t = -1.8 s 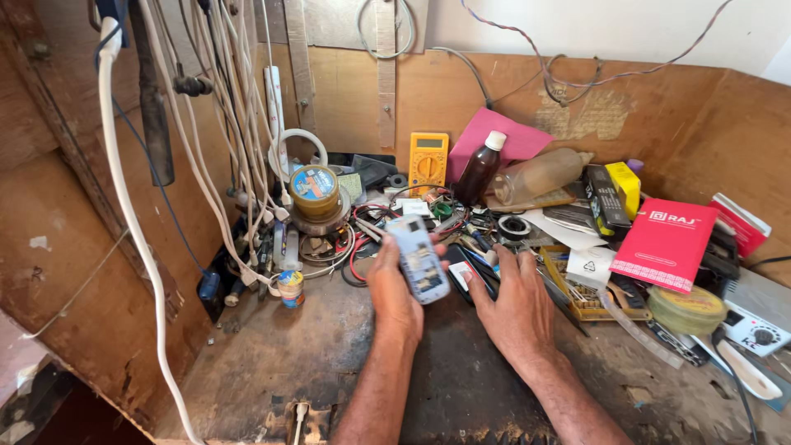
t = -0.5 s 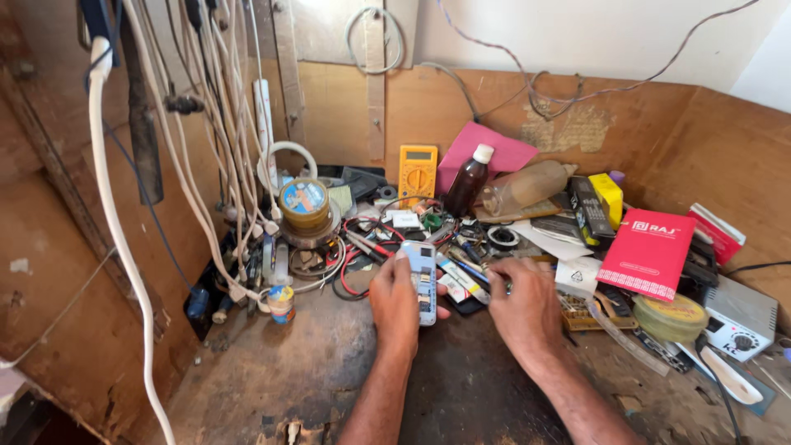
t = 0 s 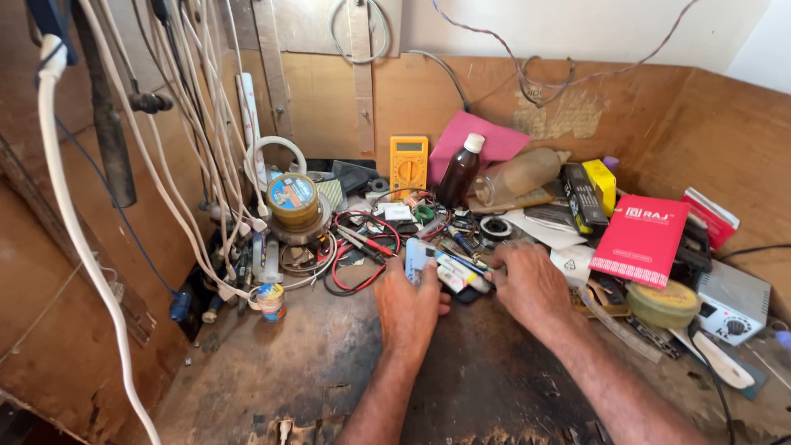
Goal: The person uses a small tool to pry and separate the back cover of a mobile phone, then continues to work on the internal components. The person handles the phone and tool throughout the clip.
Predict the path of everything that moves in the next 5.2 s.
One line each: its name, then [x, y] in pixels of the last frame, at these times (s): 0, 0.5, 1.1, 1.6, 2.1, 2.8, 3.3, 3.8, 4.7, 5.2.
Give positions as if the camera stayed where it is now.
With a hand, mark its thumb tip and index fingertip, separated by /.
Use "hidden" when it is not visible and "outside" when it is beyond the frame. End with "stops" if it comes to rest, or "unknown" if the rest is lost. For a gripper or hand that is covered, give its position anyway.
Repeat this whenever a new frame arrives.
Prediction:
light blue mobile phone: [420, 269] [423, 274] [409, 260] [413, 254] [415, 257] [430, 254] stops
small dark blue screwdriver: [468, 263] [479, 261] [511, 246] [490, 243] [469, 254] [459, 260] [448, 263] [443, 265] [442, 261] [437, 261]
left hand: [433, 260]/[419, 254] [430, 254]/[430, 252] [387, 247]/[413, 239] [394, 245]/[411, 232] [394, 249]/[411, 233] [420, 252]/[426, 228] stops
right hand: [491, 275]/[495, 266] [494, 279]/[500, 267] [503, 243]/[510, 237] [484, 241]/[493, 240] [459, 254]/[463, 238] [449, 267]/[476, 226] [439, 270]/[461, 229] [437, 270]/[452, 225] [432, 266]/[448, 225] [427, 268]/[441, 227]

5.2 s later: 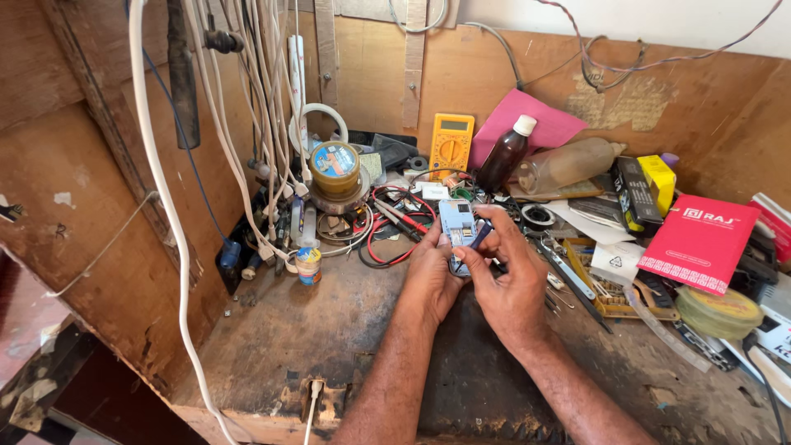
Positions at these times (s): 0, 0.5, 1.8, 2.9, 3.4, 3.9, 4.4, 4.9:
small dark blue screwdriver: [475, 244] [474, 249] [495, 242] [506, 242] [489, 240] [481, 240] stops
left hand: [455, 236]/[457, 207] [454, 240]/[454, 212] [436, 228]/[462, 221] [439, 229]/[456, 221] [438, 228]/[454, 212] [438, 228]/[455, 211] [443, 231]/[456, 217] [450, 228]/[462, 212]
right hand: [462, 250]/[482, 209] [466, 257]/[481, 215] [484, 249]/[522, 201] [494, 250]/[533, 206] [478, 250]/[513, 204] [465, 252]/[497, 201] [465, 257]/[485, 208] [462, 252]/[489, 204]

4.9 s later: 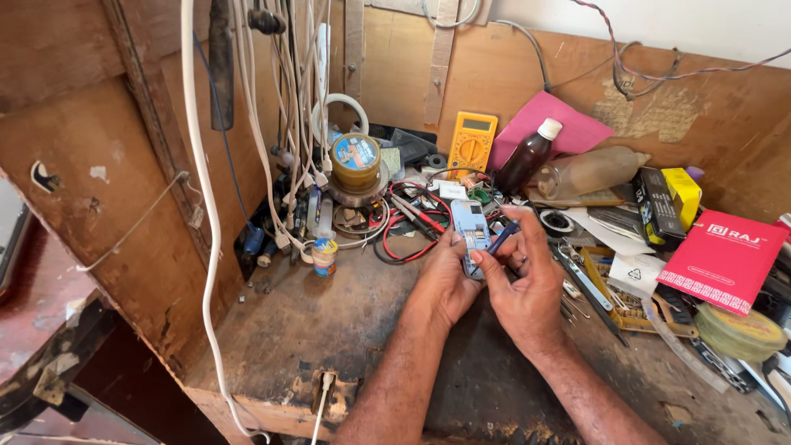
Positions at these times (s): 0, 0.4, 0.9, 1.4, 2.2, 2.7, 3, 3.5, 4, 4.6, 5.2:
right hand: [477, 253]/[508, 206] [479, 260]/[503, 214] [476, 258]/[501, 215] [478, 263]/[502, 215] [481, 265]/[500, 220] [479, 257]/[501, 212] [475, 262]/[500, 216] [482, 260]/[506, 213] [482, 260]/[501, 215] stops

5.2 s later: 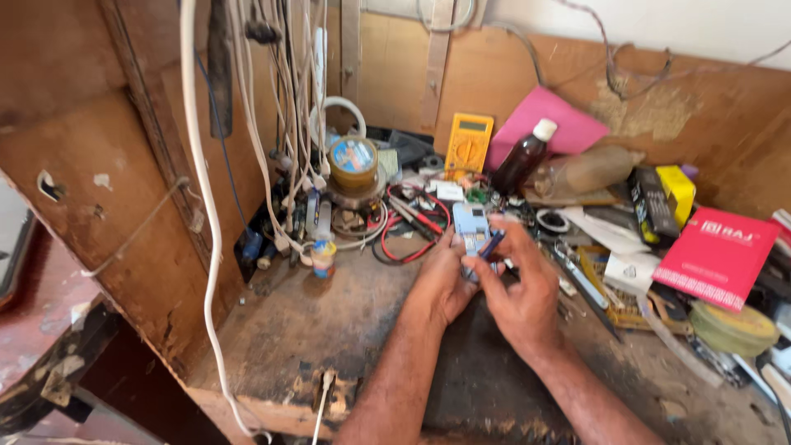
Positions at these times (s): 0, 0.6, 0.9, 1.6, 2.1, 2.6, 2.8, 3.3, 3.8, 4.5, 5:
small dark blue screwdriver: [486, 251] [486, 252] [487, 250] [487, 250] [489, 246] [492, 245] [493, 248] [497, 250] [498, 245] [508, 245] [542, 242]
right hand: [471, 262]/[496, 219] [474, 263]/[493, 217] [471, 258]/[491, 216] [474, 257]/[490, 216] [478, 253]/[493, 209] [483, 253]/[497, 212] [483, 249]/[501, 213] [499, 247]/[512, 210] [493, 249]/[513, 209] [510, 251]/[537, 204] [538, 245]/[574, 206]

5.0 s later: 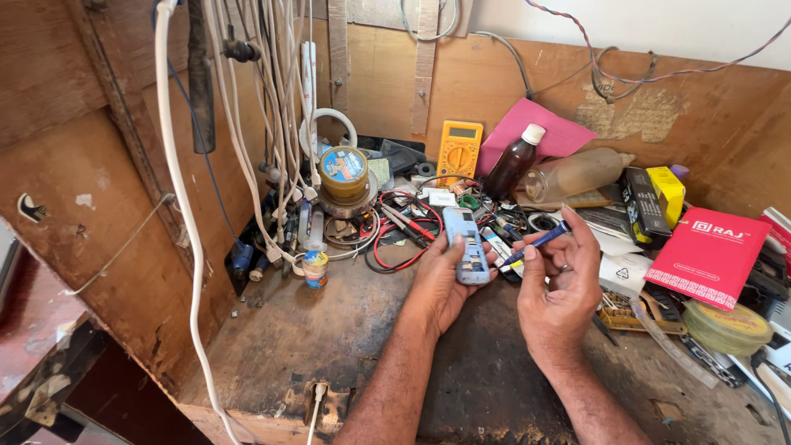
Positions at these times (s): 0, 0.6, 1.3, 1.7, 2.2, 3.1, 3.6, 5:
small dark blue screwdriver: [534, 246] [523, 248] [509, 251] [502, 247] stops
right hand: [530, 249]/[564, 210] [518, 251]/[549, 215] [506, 251]/[526, 217] [486, 252]/[511, 211] [495, 254]/[514, 212] [490, 260]/[513, 212] [488, 257]/[511, 213] [493, 260]/[507, 217]

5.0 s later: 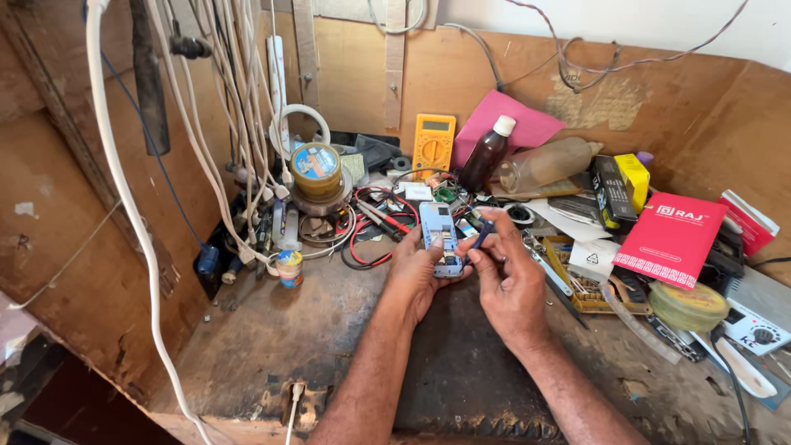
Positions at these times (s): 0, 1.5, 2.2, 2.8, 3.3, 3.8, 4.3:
right hand: [469, 252]/[481, 209] [461, 245]/[481, 203] [467, 250]/[483, 206] [472, 249]/[492, 202] [472, 246]/[490, 206] [481, 238]/[499, 201] [481, 232]/[499, 192]

